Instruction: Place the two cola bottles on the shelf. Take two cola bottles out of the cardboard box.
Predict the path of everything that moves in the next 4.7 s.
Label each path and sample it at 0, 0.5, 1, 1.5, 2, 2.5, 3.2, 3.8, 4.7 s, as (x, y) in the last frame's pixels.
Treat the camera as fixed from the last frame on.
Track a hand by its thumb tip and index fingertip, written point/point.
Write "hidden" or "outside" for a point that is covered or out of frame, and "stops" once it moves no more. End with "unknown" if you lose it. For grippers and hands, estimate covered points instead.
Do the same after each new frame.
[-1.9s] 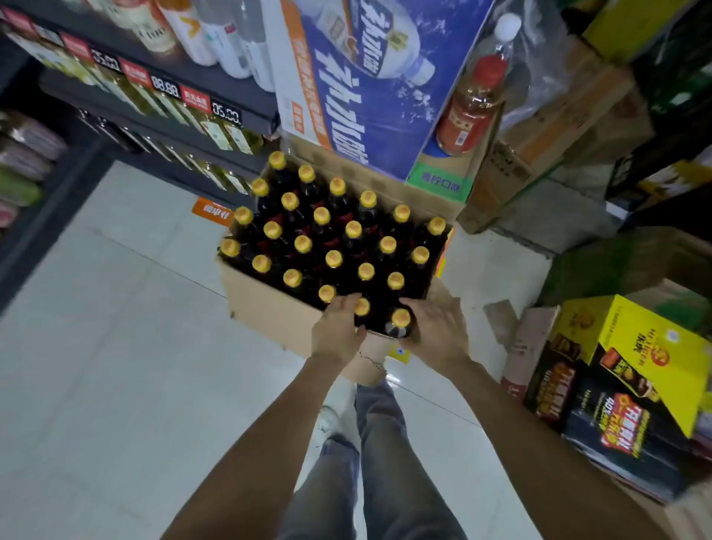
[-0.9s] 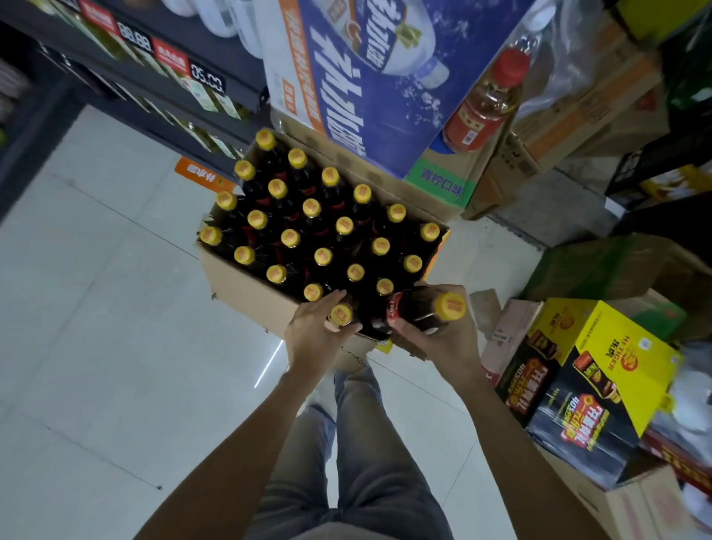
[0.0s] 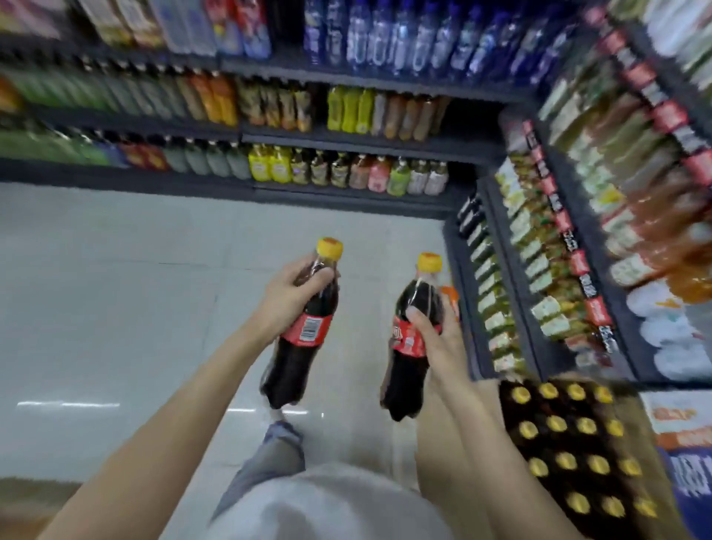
cola bottle with yellow cap: (305, 325) outside outside outside outside outside outside outside hidden
cola bottle with yellow cap: (412, 337) (120, 101) outside outside outside outside outside outside hidden
left hand: (331, 272)/(336, 279) (4, 70)/(13, 56) outside outside outside outside outside outside (178, 113)/(190, 116)
right hand: (407, 315)/(417, 299) (125, 105)/(160, 85) outside outside outside outside outside outside (179, 166)/(203, 168)

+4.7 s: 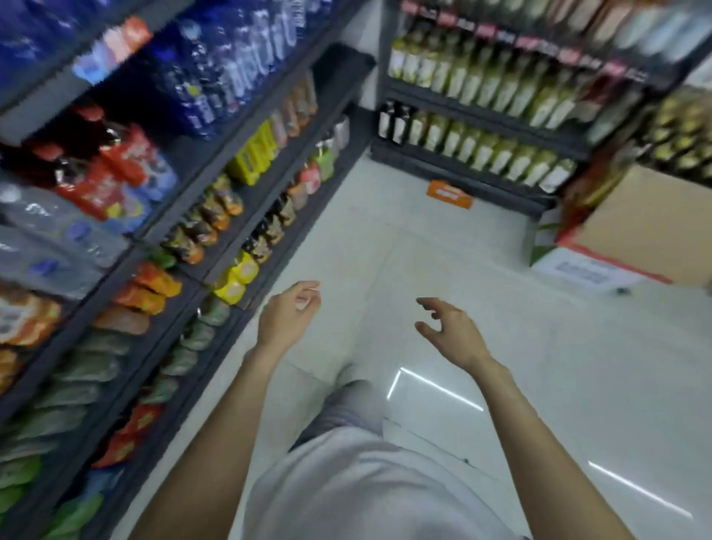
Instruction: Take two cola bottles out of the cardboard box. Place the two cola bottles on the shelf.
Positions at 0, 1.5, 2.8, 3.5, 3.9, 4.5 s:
cola bottle with yellow cap: hidden outside outside outside (540, 258) outside
cola bottle with yellow cap: hidden outside outside outside (603, 153) outside
left hand: (319, 301)/(321, 291) outside outside (664, 140)/(642, 142) (508, 237)/(461, 243) outside
right hand: (416, 322)/(417, 299) outside outside (681, 118)/(662, 109) (497, 170)/(471, 165) outside

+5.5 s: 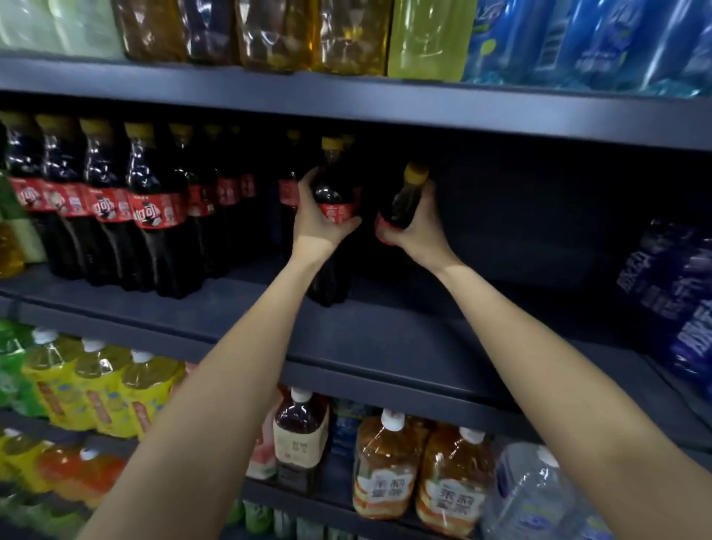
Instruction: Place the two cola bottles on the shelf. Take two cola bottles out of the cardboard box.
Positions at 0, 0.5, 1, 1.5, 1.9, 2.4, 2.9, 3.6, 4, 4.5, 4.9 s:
cola bottle with yellow cap: (333, 220) (325, 206) (334, 206) (333, 213) stops
cola bottle with yellow cap: (398, 217) (383, 199) (379, 202) stops
left hand: (364, 219)/(321, 176) (351, 206)/(305, 166) (347, 247)/(308, 188) (403, 258)/(401, 244) outside unknown
right hand: (374, 226)/(408, 184) (362, 193)/(398, 168) (363, 239)/(410, 189) (463, 282)/(465, 274) outside unknown

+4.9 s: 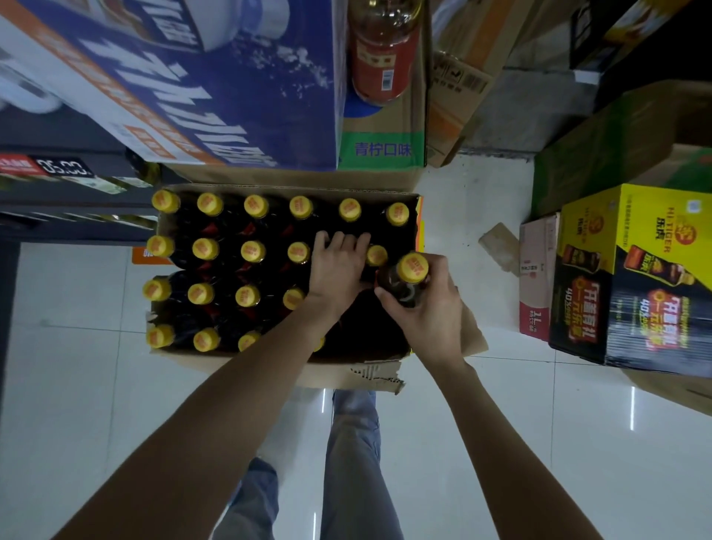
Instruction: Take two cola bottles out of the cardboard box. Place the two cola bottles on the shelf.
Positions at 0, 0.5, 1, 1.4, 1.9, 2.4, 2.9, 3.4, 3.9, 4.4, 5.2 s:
cola bottle with yellow cap: (375, 259) (356, 279) outside outside hidden hidden hidden hidden hidden hidden hidden
cola bottle with yellow cap: (404, 278) (421, 298) (88, 467) outside hidden hidden hidden hidden hidden hidden hidden
left hand: (368, 280)/(358, 239) (372, 301)/(344, 252) outside outside unknown
right hand: (375, 291)/(413, 262) (387, 311)/(426, 281) outside outside unknown

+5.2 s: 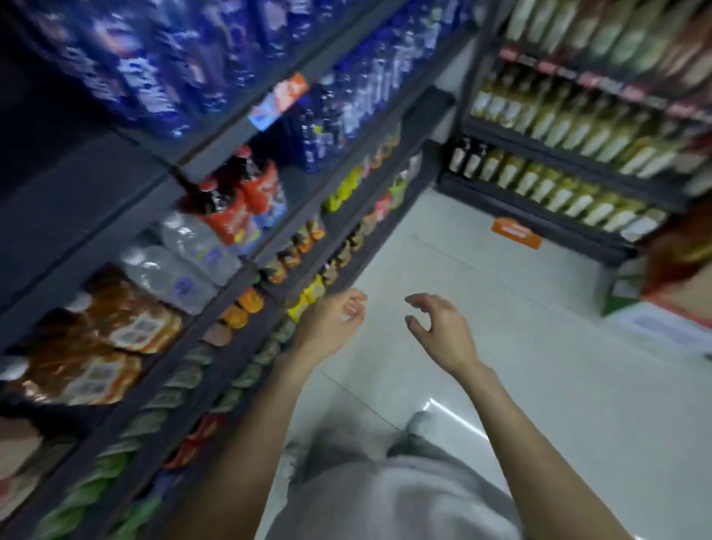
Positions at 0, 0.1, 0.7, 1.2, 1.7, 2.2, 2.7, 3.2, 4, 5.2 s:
left hand: (362, 312)/(365, 302) (409, 315)/(413, 307) (691, 248)/(688, 250) outside outside outside outside outside outside outside
right hand: (408, 316)/(406, 301) (470, 327)/(468, 314) outside outside outside outside outside outside outside outside

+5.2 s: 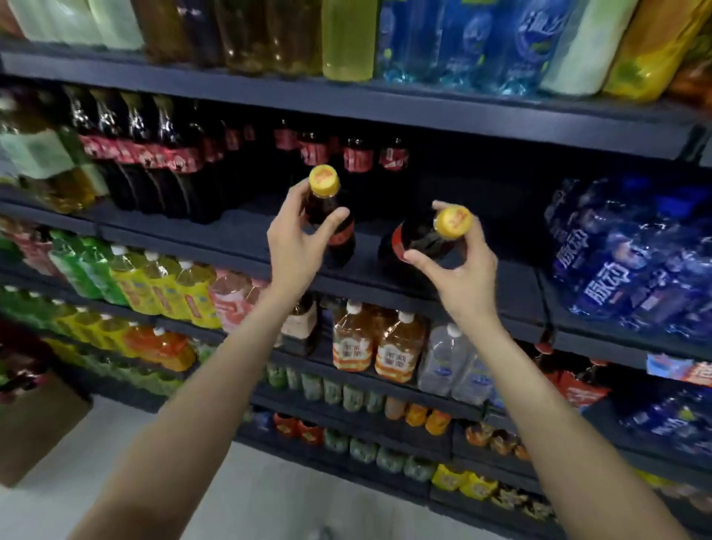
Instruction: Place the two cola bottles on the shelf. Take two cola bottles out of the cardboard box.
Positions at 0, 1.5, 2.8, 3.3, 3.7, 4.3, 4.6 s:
cola bottle with yellow cap: (332, 218) (329, 170) hidden hidden hidden hidden hidden
cola bottle with yellow cap: (421, 237) (391, 181) hidden hidden hidden hidden hidden
left hand: (342, 206)/(318, 186) (342, 198)/(314, 158) outside unknown
right hand: (404, 250)/(433, 209) (370, 220)/(407, 188) outside unknown

